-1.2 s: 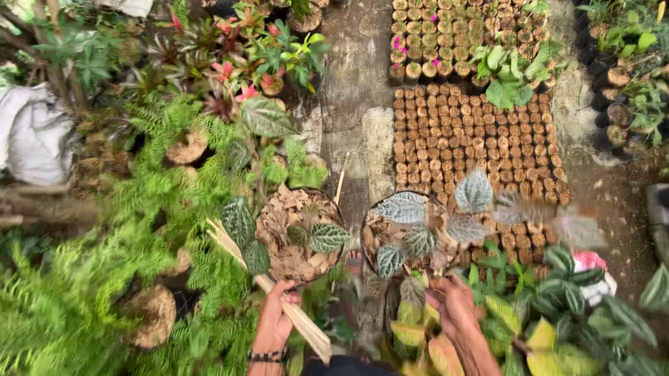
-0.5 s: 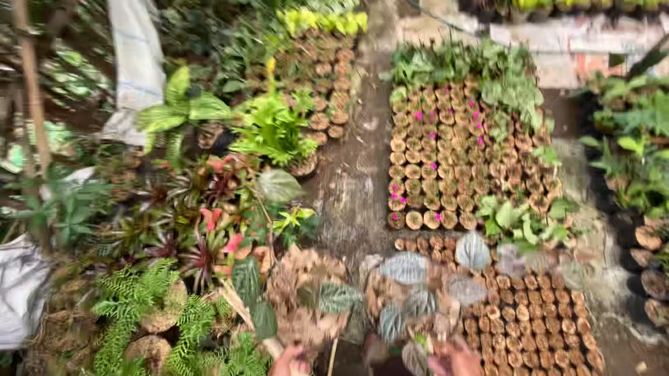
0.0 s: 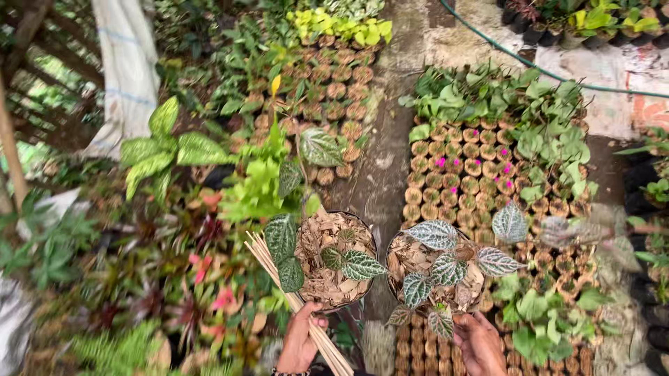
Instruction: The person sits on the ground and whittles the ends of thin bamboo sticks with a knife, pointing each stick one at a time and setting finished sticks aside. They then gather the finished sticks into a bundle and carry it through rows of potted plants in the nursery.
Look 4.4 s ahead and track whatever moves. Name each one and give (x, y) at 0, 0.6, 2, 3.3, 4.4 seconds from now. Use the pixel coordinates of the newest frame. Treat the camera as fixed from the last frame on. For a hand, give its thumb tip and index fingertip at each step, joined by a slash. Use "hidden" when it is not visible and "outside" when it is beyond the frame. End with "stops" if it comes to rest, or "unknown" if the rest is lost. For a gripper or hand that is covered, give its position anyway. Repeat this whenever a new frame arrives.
potted vine with green veined leaves: (332, 259) (359, 76) outside outside outside
potted vine with silvery leaves: (435, 269) (443, 99) outside outside outside
bundle of thin bamboo sticks: (299, 308) (328, 107) outside outside outside
left hand: (319, 300)/(317, 302) (345, 103)/(340, 107) outside outside outside
right hand: (462, 307)/(465, 299) (459, 119)/(464, 123) outside outside outside

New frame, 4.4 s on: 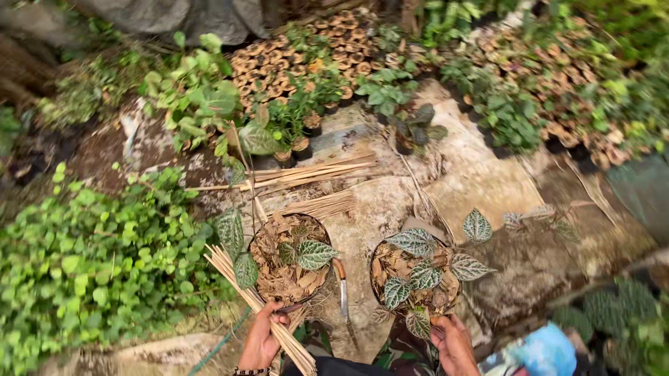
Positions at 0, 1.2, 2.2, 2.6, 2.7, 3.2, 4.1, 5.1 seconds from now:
potted vine with green veined leaves: (290, 258) (351, 221) (367, 332) (352, 314) (351, 311) (348, 304) hidden hidden
potted vine with silvery leaves: (416, 274) (394, 153) (346, 247) (331, 248) (328, 249) (324, 252) hidden hidden
bundle of thin bamboo sticks: (261, 310) (376, 264) (401, 337) (386, 319) (383, 317) (393, 313) (534, 114) outside
left hand: (283, 293)/(278, 297) (376, 242)/(375, 248) (387, 327)/(391, 329) (371, 309)/(375, 313) (369, 307)/(373, 311) (377, 303)/(375, 306) (572, 101)/(562, 103) outside
right hand: (435, 310)/(443, 303) (418, 156)/(417, 155) (365, 235)/(361, 236) (350, 237)/(346, 237) (347, 238)/(344, 238) (348, 241)/(349, 238) (573, 176)/(552, 178) outside

